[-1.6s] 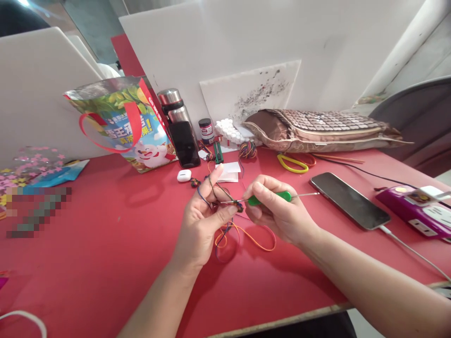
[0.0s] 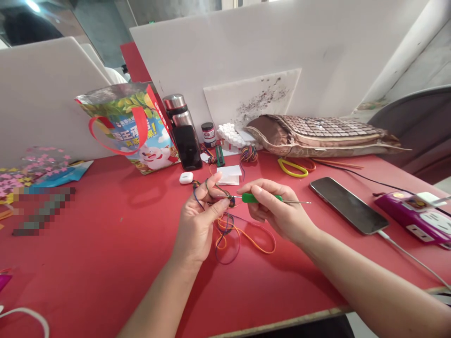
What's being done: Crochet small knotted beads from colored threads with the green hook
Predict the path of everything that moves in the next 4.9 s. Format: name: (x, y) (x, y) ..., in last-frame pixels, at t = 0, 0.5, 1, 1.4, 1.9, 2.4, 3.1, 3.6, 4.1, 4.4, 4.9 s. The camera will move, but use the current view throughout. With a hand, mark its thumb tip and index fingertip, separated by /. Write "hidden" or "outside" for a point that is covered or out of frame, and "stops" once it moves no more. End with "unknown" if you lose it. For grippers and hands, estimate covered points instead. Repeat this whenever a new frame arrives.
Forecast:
green crochet hook: (262, 198) (265, 204) (261, 199) (261, 206) (262, 216) (266, 213) (236, 201) (231, 199) (251, 214) (262, 238) (198, 189)
knotted bead with colored threads: (232, 202) (237, 208) (234, 199) (235, 203) (235, 206) (237, 208) (218, 199) (215, 200) (230, 208) (238, 217) (196, 192)
left hand: (232, 197)/(220, 174) (239, 204)/(226, 177) (240, 200)/(224, 172) (242, 200)/(203, 165) (243, 203)/(213, 164) (239, 200)/(230, 170) (220, 192)/(205, 168) (214, 188)/(207, 172) (233, 197)/(217, 170) (241, 207)/(228, 169) (200, 187)/(184, 159)
right hand: (250, 187)/(244, 200) (251, 200)/(243, 201) (249, 196)/(241, 194) (240, 204)/(235, 195) (238, 214)/(228, 198) (242, 209)/(228, 199) (213, 235)/(228, 238) (231, 227)/(236, 236) (233, 224)/(228, 175) (228, 220)/(221, 201) (256, 175)/(257, 185)

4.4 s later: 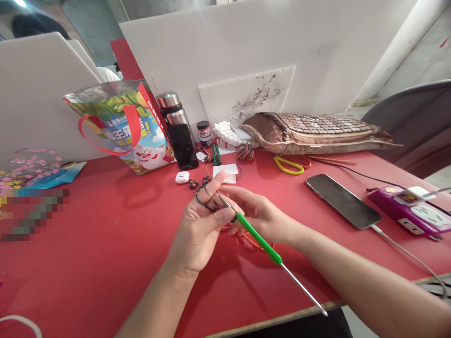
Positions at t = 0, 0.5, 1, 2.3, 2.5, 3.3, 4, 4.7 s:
green crochet hook: (256, 237) (193, 188) (207, 197) (251, 216) (252, 216) (254, 215) (255, 212) (256, 211)
knotted bead with colored threads: (233, 216) (191, 192) (199, 194) (230, 208) (229, 206) stops
left hand: (235, 206)/(223, 168) (194, 187)/(179, 158) (201, 188)/(195, 164) (236, 200)/(217, 174) (232, 198)/(212, 170) (231, 201)/(214, 169) (225, 193)/(221, 176) (236, 199)/(221, 179)
right hand: (223, 219)/(216, 201) (251, 174)/(252, 183) unknown

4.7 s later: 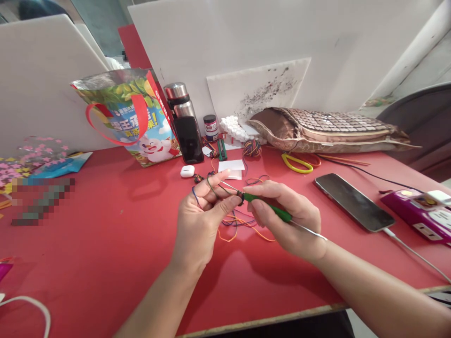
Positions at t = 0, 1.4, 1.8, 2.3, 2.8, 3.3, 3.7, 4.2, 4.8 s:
green crochet hook: (268, 207) (268, 196) (273, 193) (287, 191) (289, 191) (267, 187) (270, 186) (258, 201) (253, 206)
knotted bead with colored threads: (240, 198) (227, 192) (228, 192) (232, 201) (234, 207) (233, 191) (235, 189) (237, 194) (235, 196)
left hand: (246, 194)/(230, 172) (236, 194)/(216, 162) (236, 194)/(216, 162) (242, 201)/(229, 168) (242, 203)/(236, 173) (242, 193)/(223, 166) (234, 187)/(224, 166) (241, 189)/(220, 163) (241, 193)/(225, 168)
right hand: (252, 203)/(243, 198) (260, 194)/(249, 186) (264, 189)/(255, 184) (276, 187)/(265, 188) (281, 185)/(270, 191) (263, 178)/(252, 181) (264, 177)/(253, 179) (247, 195)/(239, 187) (242, 201)/(236, 192)

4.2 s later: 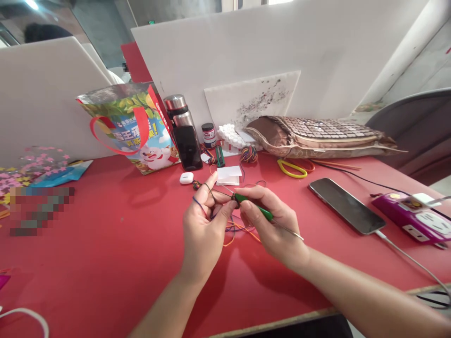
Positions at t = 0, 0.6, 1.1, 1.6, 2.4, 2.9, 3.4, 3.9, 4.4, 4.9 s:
green crochet hook: (254, 207) (250, 212) (273, 201) (276, 211) (288, 207) (290, 202) (288, 203) (289, 204) (275, 225) (262, 241)
knotted bead with colored threads: (235, 200) (233, 202) (242, 217) (252, 230) (255, 234) (249, 223) (247, 219) (244, 215) (237, 207) (237, 206)
left hand: (238, 195)/(218, 170) (238, 199)/(223, 175) (249, 215)/(244, 184) (260, 230)/(256, 191) (256, 228)/(260, 196) (250, 218)/(249, 188) (248, 213)/(243, 186) (245, 209)/(239, 183) (242, 204)/(230, 182) (238, 203)/(228, 177)
right hand: (243, 201)/(236, 194) (239, 207)/(234, 198) (266, 189)/(256, 201) (267, 200)/(260, 213) (277, 189)/(272, 214) (278, 184)/(269, 205) (278, 182)/(268, 204) (276, 184)/(267, 206) (255, 223)/(247, 218) (239, 225)/(235, 214)

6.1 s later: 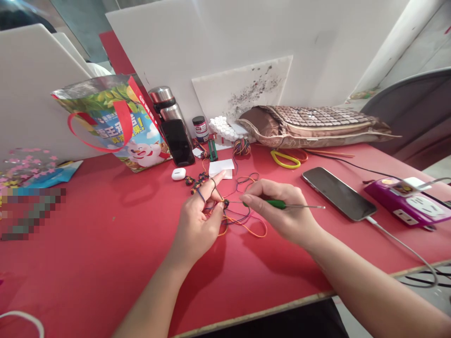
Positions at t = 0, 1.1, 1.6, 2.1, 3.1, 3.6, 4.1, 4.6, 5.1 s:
green crochet hook: (271, 204) (259, 193) (259, 198) (257, 193) (254, 207) (254, 209) (260, 209) (270, 202) (276, 198)
knotted bead with colored threads: (225, 204) (230, 198) (227, 201) (225, 194) (231, 198) (232, 199) (224, 198) (221, 197) (222, 202)
left hand: (224, 202)/(228, 172) (232, 197)/(223, 171) (223, 196)/(222, 175) (223, 192)/(218, 170) (233, 192)/(217, 167) (233, 192)/(220, 166) (227, 193)/(218, 166) (224, 193)/(217, 166) (227, 196)/(222, 173)
right hand: (242, 196)/(252, 211) (249, 182)/(243, 190) (247, 193)/(241, 196) (246, 185)/(240, 189) (239, 196)/(235, 196) (237, 198)/(233, 196) (248, 201)/(240, 199) (256, 189)/(250, 198) (262, 185)/(257, 198)

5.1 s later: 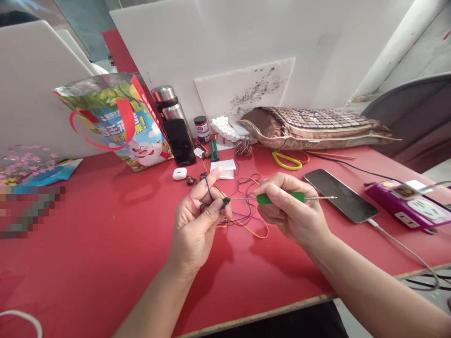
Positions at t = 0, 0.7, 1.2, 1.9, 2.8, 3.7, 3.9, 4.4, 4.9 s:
green crochet hook: (280, 198) (266, 197) (263, 201) (263, 207) (270, 195) (262, 200) (260, 203) (257, 215) (258, 213)
knotted bead with colored threads: (225, 202) (237, 198) (236, 198) (236, 200) (241, 189) (235, 199) (231, 202) (227, 205) (236, 207)
left hand: (231, 196)/(226, 173) (240, 196)/(224, 167) (238, 195)/(221, 168) (246, 199)/(224, 168) (237, 203)/(228, 170) (216, 184)/(225, 172) (216, 179)/(225, 175) (227, 197)/(226, 179) (253, 216)/(243, 172)
right hand: (267, 186)/(261, 198) (255, 183)/(248, 193) (250, 193)/(238, 185) (245, 203)/(239, 201) (256, 191)/(242, 177) (251, 195)/(234, 189) (250, 199)/(231, 193) (242, 213)/(226, 196) (244, 211)/(232, 193)

